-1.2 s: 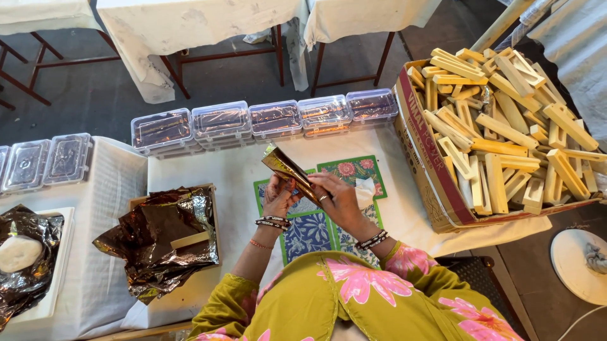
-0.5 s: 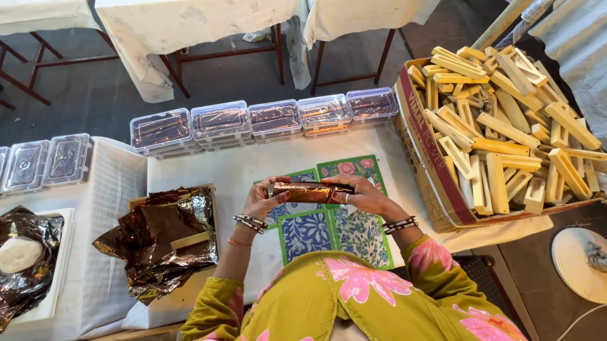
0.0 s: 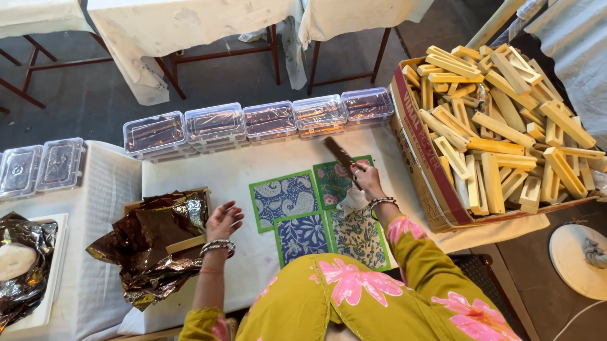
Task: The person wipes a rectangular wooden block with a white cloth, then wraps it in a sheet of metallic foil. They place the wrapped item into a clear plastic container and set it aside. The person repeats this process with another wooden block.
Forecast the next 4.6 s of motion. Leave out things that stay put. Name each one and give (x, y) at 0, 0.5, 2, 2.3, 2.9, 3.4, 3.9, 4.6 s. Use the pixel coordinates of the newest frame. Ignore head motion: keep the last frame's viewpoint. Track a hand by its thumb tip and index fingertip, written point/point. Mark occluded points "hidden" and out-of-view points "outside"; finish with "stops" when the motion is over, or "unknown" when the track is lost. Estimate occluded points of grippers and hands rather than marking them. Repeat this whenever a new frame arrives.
small white cloth: (353, 200) (355, 197) (355, 197) (355, 197) (355, 197) (355, 197) (355, 197) (377, 198)
pair of pale wooden blocks: hidden hidden (452, 114) (454, 113) (355, 135) (298, 228) (312, 220) (306, 221)
left hand: (235, 209)/(235, 202) (205, 236)/(206, 232) (231, 226)/(231, 222) (231, 226)/(231, 222) (254, 221)/(254, 215) (292, 246)/(287, 222) (297, 233)/(290, 219) (287, 223)/(290, 219)
right hand: (351, 166)/(351, 163) (356, 163)/(360, 161) (436, 130)/(457, 126) (438, 134)/(448, 133) (371, 150)/(372, 136) (310, 228)/(302, 218) (330, 224)/(331, 200) (376, 209)/(379, 202)

